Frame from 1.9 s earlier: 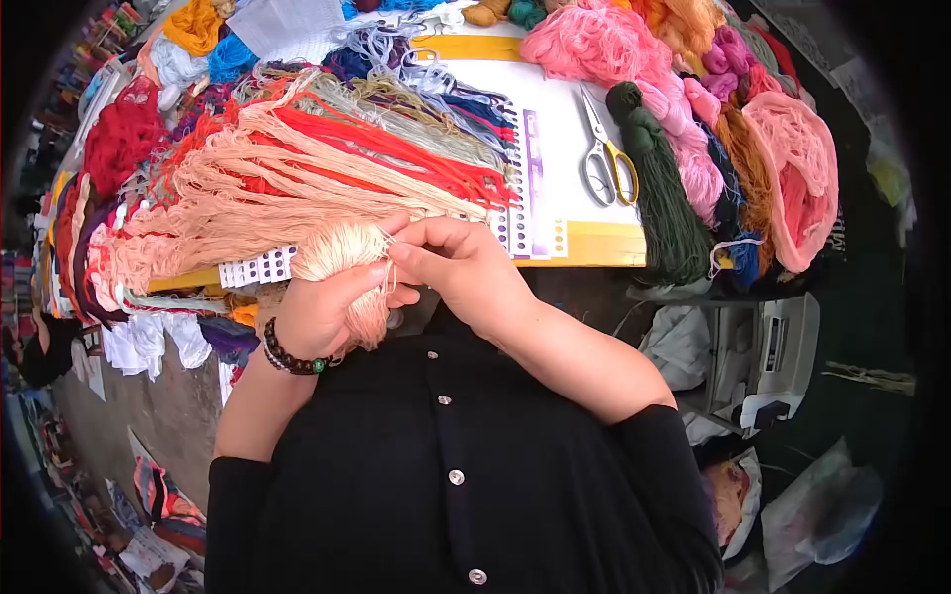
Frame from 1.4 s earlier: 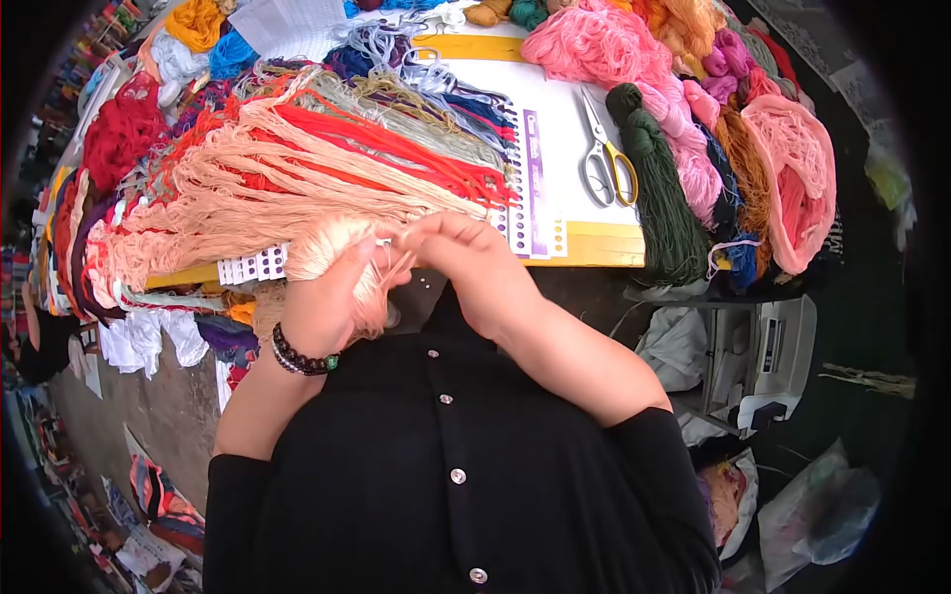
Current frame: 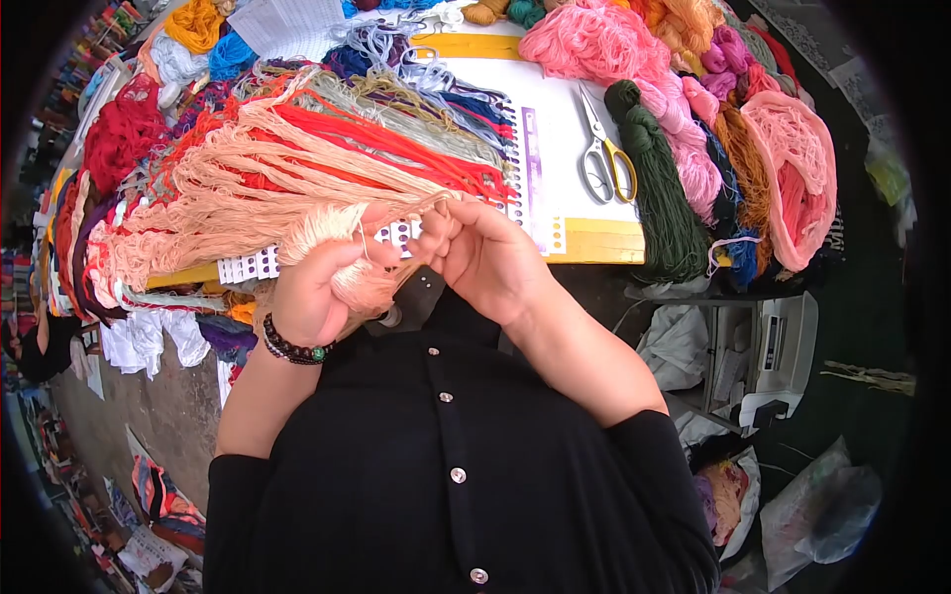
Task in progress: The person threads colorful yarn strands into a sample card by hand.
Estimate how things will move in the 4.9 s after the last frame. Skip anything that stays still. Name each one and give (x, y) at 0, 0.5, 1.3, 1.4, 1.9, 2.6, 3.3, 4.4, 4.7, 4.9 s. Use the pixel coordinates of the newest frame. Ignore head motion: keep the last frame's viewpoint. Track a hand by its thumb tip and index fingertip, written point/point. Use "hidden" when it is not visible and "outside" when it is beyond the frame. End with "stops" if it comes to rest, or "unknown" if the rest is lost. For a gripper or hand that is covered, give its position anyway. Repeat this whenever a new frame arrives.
peach yarn skein: (333, 245) (346, 251) (354, 253) (350, 253) (355, 255) (340, 261) (232, 308) (468, 198) (482, 191) (483, 192)
peach yarn strands: hidden hidden hidden hidden hidden (426, 234) (508, 268) (499, 226) stops
left hand: (353, 241)/(379, 215) (387, 264)/(407, 215) (389, 266)/(412, 224) (384, 253)/(403, 213) (397, 268)/(412, 216) (376, 248)/(394, 227) (120, 313)/(118, 323) (514, 203)/(519, 207) (528, 211)/(527, 200) (533, 212)/(529, 205)
right hand: (450, 201)/(429, 209) (400, 238)/(407, 258) (399, 256)/(399, 263) (408, 243)/(400, 250) (395, 252)/(403, 265) (397, 262)/(390, 265) (737, 248)/(726, 255) (535, 213)/(529, 224) stops

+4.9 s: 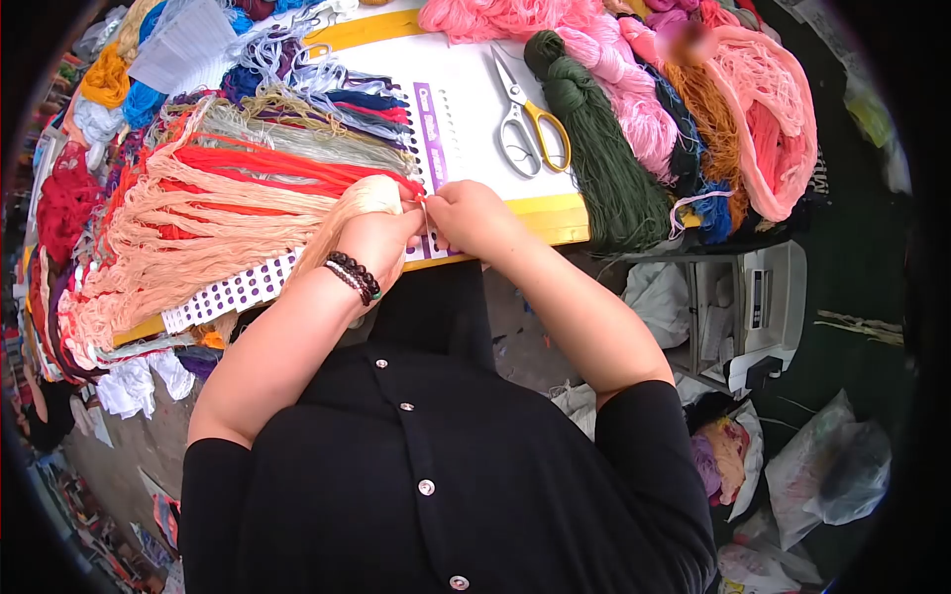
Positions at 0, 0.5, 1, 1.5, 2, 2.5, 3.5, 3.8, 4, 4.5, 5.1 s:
peach yarn skein: (367, 200) (353, 201) (377, 213) (242, 279) (183, 359) (165, 459) (130, 427) (102, 431) (103, 460) (169, 440) (188, 457)
peach yarn strands: (423, 211) (427, 200) (440, 215) (314, 194) (273, 235) (273, 235) (273, 235) (273, 235) (273, 235) hidden hidden
left hand: (428, 211)/(424, 202) (402, 190)/(396, 176) (435, 209)/(445, 192) (189, 172)/(208, 155) (191, 401)/(240, 418) (126, 439)/(109, 431) (116, 405)/(109, 397) (118, 446)/(78, 396) (118, 464)/(85, 431) (159, 452)/(153, 450) (174, 467)/(166, 471)
right hand: (433, 204)/(436, 225) (441, 213)/(438, 209) (461, 198)/(450, 192) (452, 207)/(444, 195) (268, 385)/(201, 300) (160, 500)/(184, 509) (103, 459)/(96, 460) (99, 445)/(97, 445) (100, 473)/(96, 461) (173, 387)/(172, 377) (191, 381)/(194, 373)

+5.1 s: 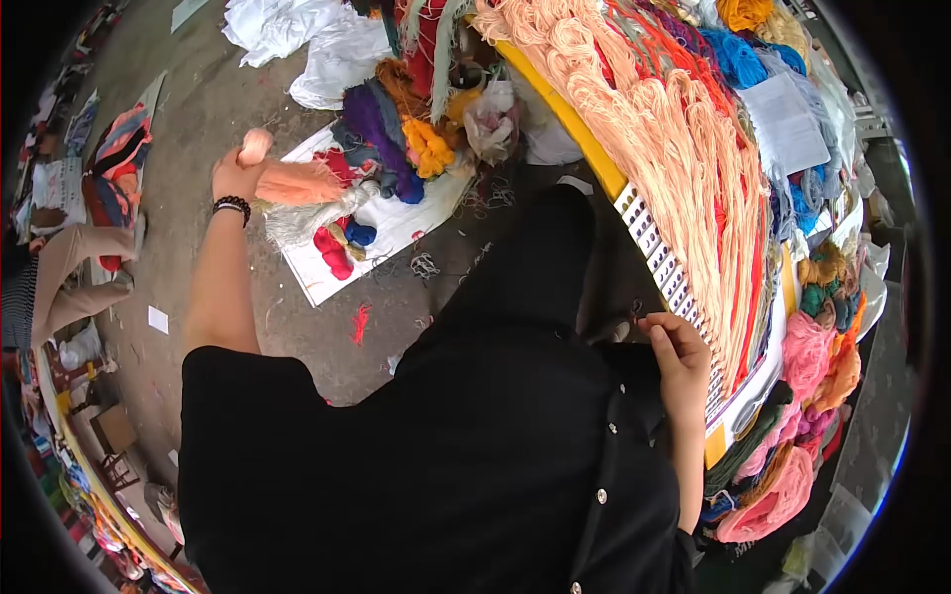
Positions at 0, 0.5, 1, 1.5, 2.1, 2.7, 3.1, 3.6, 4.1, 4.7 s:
peach yarn skein: (290, 178) (285, 188) (336, 223) stops
rust-brown yarn skein: (766, 480) (766, 480) (766, 480) (766, 480) (768, 483) (794, 501) (776, 474) (755, 476) (765, 427) (762, 347)
left hand: (261, 161)/(241, 147) (284, 211)/(271, 195) (395, 302)/(404, 293) (440, 225)/(441, 211) (475, 226)/(467, 216) (798, 433)/(780, 425) (778, 458)/(792, 421) (741, 468)/(779, 462) (836, 352)/(842, 297) (790, 299)/(808, 252)
right hand: (657, 329)/(651, 319) (629, 319)/(624, 312) (663, 338)/(659, 330) (768, 428)/(768, 428) (778, 472)/(774, 477) (748, 542)/(761, 538) (755, 492)/(799, 488) (733, 478)/(764, 481) (752, 427)/(780, 406) (782, 348)/(781, 279)

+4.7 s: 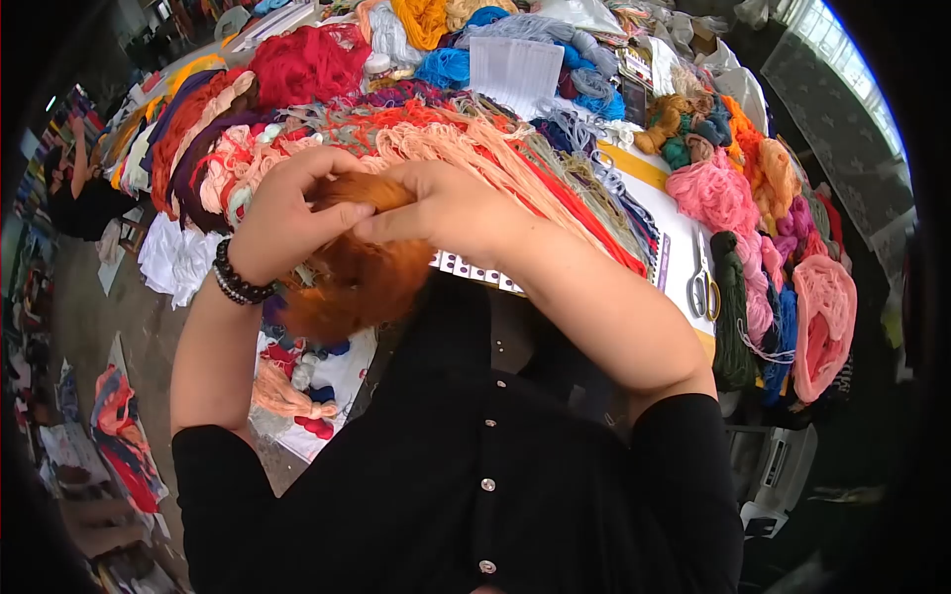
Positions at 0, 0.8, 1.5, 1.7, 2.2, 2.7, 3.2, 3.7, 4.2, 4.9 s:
rust-brown yarn skein: (357, 252) (317, 227) (243, 223) (257, 230) (267, 231) (345, 243) (361, 243) (352, 241) (327, 295) (350, 208)
rust-brown yarn strands: hidden hidden hidden hidden hidden hidden hidden hidden (533, 222) (515, 231)
left hand: (358, 212)/(358, 177) (247, 97)/(311, 76) (180, 153)/(212, 124) (197, 175)/(225, 150) (214, 205)/(238, 176) (369, 267)/(393, 258) (399, 278)/(406, 244) (383, 271)/(397, 248) (269, 284)/(275, 273) (390, 232)/(385, 224)
right hand: (367, 238)/(354, 209) (465, 291)/(457, 273) (392, 271)/(388, 235) (396, 226)/(392, 195) (396, 204)/(394, 200) (375, 307)/(374, 308) (395, 269)/(390, 278) (397, 255)/(392, 266) (675, 102)/(669, 115) (402, 226)/(408, 240)

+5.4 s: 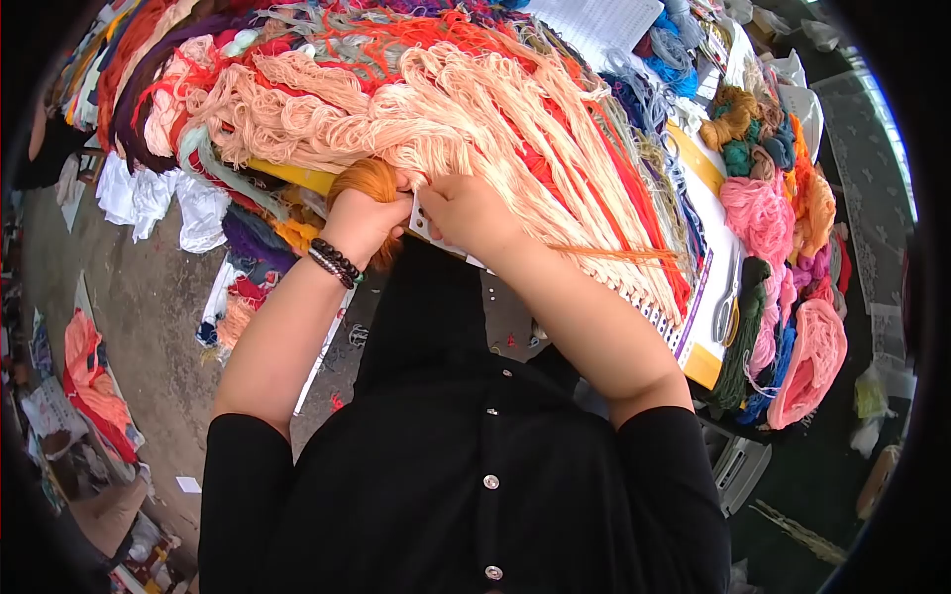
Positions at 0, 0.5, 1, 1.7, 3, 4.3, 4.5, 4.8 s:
rust-brown yarn skein: (367, 186) (365, 180) (249, 188) (339, 262) (338, 289) (380, 190) (384, 190) (368, 183)
rust-brown yarn strands: (594, 252) (588, 252) (310, 159) (285, 156) stops
rust-brown yarn strands: hidden hidden hidden hidden (481, 256) (605, 249) (603, 248) (596, 250)
left hand: (412, 199)/(408, 185) (410, 191)/(415, 180) (181, 128)/(197, 110) (384, 277)/(401, 226) (302, 266)/(315, 237) (425, 205)/(423, 195) (428, 206)/(428, 197) (411, 195)/(411, 192)
right hand: (424, 195)/(434, 211) (448, 191)/(440, 195) (432, 204)/(432, 201) (391, 260)/(382, 265) (592, 213)/(573, 214) (448, 204)/(449, 228) (440, 205)/(445, 230) (449, 204)/(449, 212)

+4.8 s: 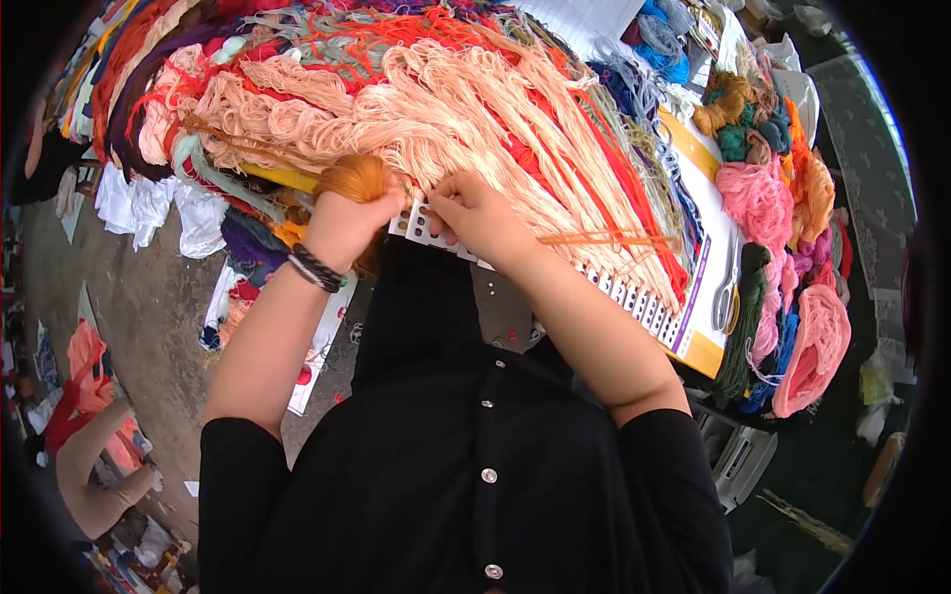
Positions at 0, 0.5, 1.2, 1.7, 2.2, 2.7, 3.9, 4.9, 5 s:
rust-brown yarn skein: (354, 181) (323, 166) (319, 251) (341, 260) (303, 284) (238, 302) (391, 187) (324, 186) (290, 195)
rust-brown yarn strands: (587, 239) (408, 203) (282, 169) (282, 169) (282, 169) (282, 169) (282, 169) hidden hidden
rust-brown yarn strands: hidden hidden hidden hidden (572, 233) (533, 215) (600, 254) (392, 190) (359, 179)
left hand: (397, 192)/(397, 189) (355, 169)/(362, 153) (361, 253)/(377, 206) (379, 272)/(397, 217) (251, 257)/(261, 221) (139, 287)/(141, 279) (436, 201)/(431, 191) (338, 161)/(349, 154) (268, 144)/(276, 129)
right hand: (436, 198)/(437, 207) (437, 209)/(435, 203) (377, 251)/(370, 260) (396, 261)/(389, 261) (827, 157)/(813, 147) (811, 179)/(809, 167) (455, 205)/(454, 225) (462, 212)/(457, 210) (464, 212)/(457, 211)

